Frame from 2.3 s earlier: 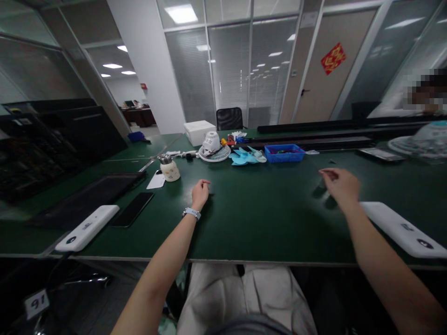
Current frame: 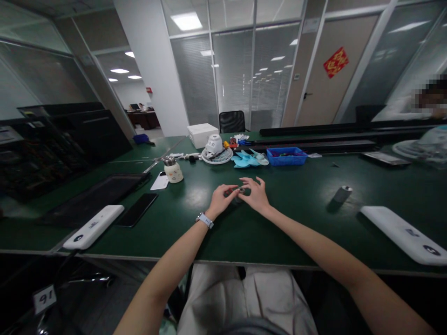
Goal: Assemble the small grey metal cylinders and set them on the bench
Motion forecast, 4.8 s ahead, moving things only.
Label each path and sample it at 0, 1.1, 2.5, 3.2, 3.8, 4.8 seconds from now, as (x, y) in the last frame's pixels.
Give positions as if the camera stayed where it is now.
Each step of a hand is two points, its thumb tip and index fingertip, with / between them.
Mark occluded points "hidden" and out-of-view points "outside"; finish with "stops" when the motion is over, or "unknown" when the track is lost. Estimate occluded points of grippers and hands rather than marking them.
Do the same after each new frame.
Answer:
small grey metal cylinder: (244, 191) (240, 193) (318, 181) stops
small grey metal cylinder: (342, 195) (342, 195) (342, 195) (342, 195) (342, 195) (296, 185)
tiny dark metal screw: hidden (222, 194) (221, 194) (297, 165) hidden hidden
left hand: (237, 191)/(237, 187) (222, 193)/(222, 193) (209, 182)/(210, 183) (210, 183)/(211, 184) (211, 183)/(211, 184) (218, 185)/(217, 184)
right hand: (239, 192)/(239, 180) (234, 200)/(237, 185) (233, 193)/(234, 186) (296, 166)/(298, 165) (321, 174)/(323, 174) (287, 188)/(296, 176)

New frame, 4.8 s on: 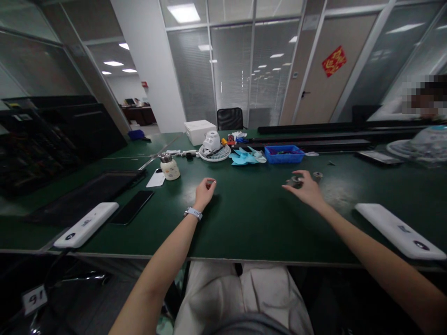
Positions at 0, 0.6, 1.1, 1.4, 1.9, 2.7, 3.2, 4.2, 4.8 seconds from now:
small grey metal cylinder: (295, 182) (237, 191) (237, 191) (237, 191) (242, 190) (335, 190) (339, 190) stops
tiny dark metal screw: hidden hidden (230, 180) (219, 192) (219, 192) (219, 192) (219, 192) (336, 181) hidden
left hand: (216, 182)/(215, 181) (235, 187)/(235, 185) (228, 182)/(228, 181) (219, 190)/(218, 189) (208, 180)/(209, 182) (208, 180)/(209, 182) (199, 184)/(205, 188) (202, 185)/(208, 191) (204, 186)/(208, 192)
right hand: (285, 186)/(294, 174) (231, 197)/(236, 186) (231, 198)/(235, 187) (231, 199)/(234, 186) (237, 195)/(238, 185) (329, 181)/(333, 180) (226, 193)/(227, 188) (337, 179)/(343, 184) (321, 174)/(331, 171)

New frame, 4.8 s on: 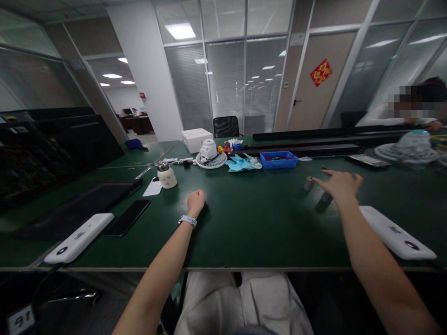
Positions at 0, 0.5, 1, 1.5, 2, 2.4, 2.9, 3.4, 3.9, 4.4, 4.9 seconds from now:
small grey metal cylinder: (309, 183) (304, 176) (239, 197) (236, 198) (236, 198) (255, 189) (313, 179) stops
tiny dark metal screw: hidden hidden hidden (232, 189) (217, 198) (215, 199) (215, 199) (215, 199) (235, 187) (313, 175) (314, 175)
left hand: (201, 193)/(205, 199) (204, 193)/(209, 197) (232, 195)/(233, 192) (231, 190)/(230, 189) (215, 196)/(214, 195) (209, 189)/(209, 190) stops
right hand: (314, 179)/(324, 175) (294, 180)/(300, 178) (234, 203)/(232, 195) (232, 204)/(232, 194) (232, 205)/(232, 190) (252, 192)/(252, 185) (308, 177)/(314, 173) (217, 199)/(220, 195) (238, 187)/(238, 186) (316, 175)/(317, 175) (317, 175)/(317, 175)

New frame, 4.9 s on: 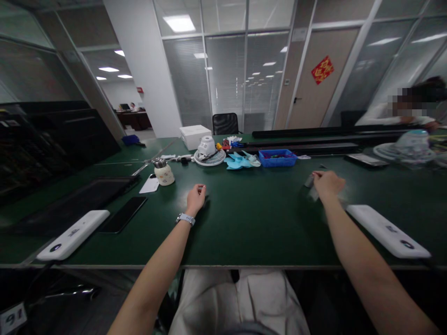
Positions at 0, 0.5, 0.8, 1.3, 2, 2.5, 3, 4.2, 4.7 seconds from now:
small grey metal cylinder: (327, 193) (327, 193) (327, 193) (310, 183) (234, 195) (231, 194) (231, 194) hidden (322, 192)
tiny dark metal screw: (313, 174) hidden hidden hidden hidden (223, 183) hidden (211, 197) (211, 197)
left hand: (205, 187)/(204, 187) (205, 187)/(205, 187) (205, 187)/(205, 187) (206, 187)/(206, 187) (228, 191)/(228, 188) (222, 185)/(222, 183) (213, 191)/(211, 189) (202, 182)/(204, 186) (200, 181)/(203, 186)
right hand: (315, 174)/(315, 173) (313, 174)/(314, 174) (315, 175)/(322, 173) (296, 188)/(302, 181) (227, 205)/(231, 186) (228, 204)/(230, 191) (228, 203)/(230, 191) (314, 183)/(322, 177) (212, 198)/(214, 193)

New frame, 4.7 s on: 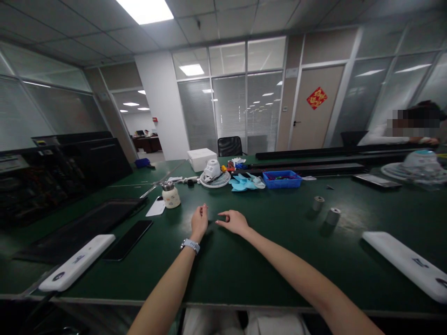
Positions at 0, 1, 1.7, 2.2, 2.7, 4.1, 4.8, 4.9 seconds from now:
small grey metal cylinder: (318, 203) (318, 203) (318, 203) (317, 201) (237, 218) (232, 218) (311, 200) (311, 201)
tiny dark metal screw: (214, 221) (331, 208) hidden hidden hidden (218, 219) stops
left hand: (205, 204)/(208, 209) (207, 205)/(209, 210) (208, 206)/(209, 210) (209, 207)/(209, 210) (222, 212)/(221, 211) (217, 213)/(216, 214) (215, 212)/(212, 218) (214, 212)/(211, 217)
right hand: (217, 223)/(219, 217) (335, 208)/(335, 208) (331, 207)/(336, 206) (312, 203)/(323, 206) (234, 225)/(239, 219) (228, 226)/(231, 213) (307, 201)/(312, 198) (294, 193)/(294, 185)

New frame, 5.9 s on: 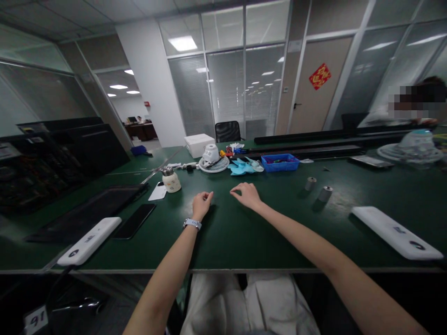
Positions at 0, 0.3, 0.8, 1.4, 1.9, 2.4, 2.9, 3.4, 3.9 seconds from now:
small grey metal cylinder: (325, 194) (325, 194) (325, 194) (299, 191) (239, 199) (238, 198) (239, 198) (310, 191) (316, 193)
tiny dark metal screw: (230, 193) (309, 168) hidden hidden hidden (227, 187) (220, 203) stops
left hand: (212, 192)/(212, 198) (211, 192)/(212, 196) (211, 192)/(212, 196) (217, 193)/(216, 195) (236, 197)/(236, 193) (226, 189)/(226, 188) (218, 198)/(216, 194) (208, 197)/(214, 198) (205, 198)/(211, 203)
right hand: (233, 191)/(233, 191) (308, 169)/(309, 168) (312, 178)/(313, 178) (290, 195)/(295, 182) (232, 205)/(235, 191) (231, 205)/(235, 194) (235, 203)/(236, 193) (304, 195)/(307, 188) (226, 206)/(227, 198)

